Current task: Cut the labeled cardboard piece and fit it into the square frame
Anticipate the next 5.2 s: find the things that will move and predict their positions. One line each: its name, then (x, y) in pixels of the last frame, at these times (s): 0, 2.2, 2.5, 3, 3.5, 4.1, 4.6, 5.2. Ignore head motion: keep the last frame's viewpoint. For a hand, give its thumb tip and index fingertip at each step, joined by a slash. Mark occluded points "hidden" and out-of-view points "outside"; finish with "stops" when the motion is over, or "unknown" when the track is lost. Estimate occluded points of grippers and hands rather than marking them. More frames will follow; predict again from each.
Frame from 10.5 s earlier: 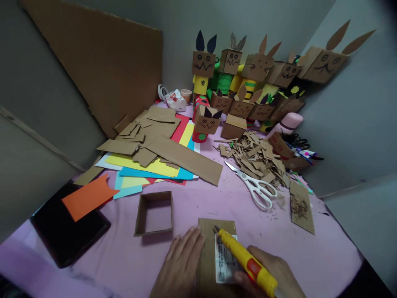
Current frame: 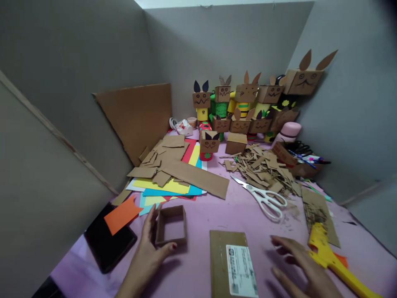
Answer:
square cardboard frame: (171, 227) (234, 255) (238, 260) (239, 263) (238, 260) (239, 254) (241, 242) (239, 243)
left hand: (175, 237)/(156, 205) (222, 283)/(211, 227) (223, 294)/(214, 231) (227, 296)/(217, 231) (227, 282)/(215, 233) (225, 287)/(214, 232) (225, 244)/(219, 213) (226, 241)/(221, 216)
right hand: (271, 269)/(266, 242) (243, 286)/(245, 222) (243, 278)/(250, 222) (225, 290)/(221, 220) (230, 278)/(220, 227) (233, 278)/(230, 222) (259, 246)/(252, 216) (248, 237)/(243, 214)

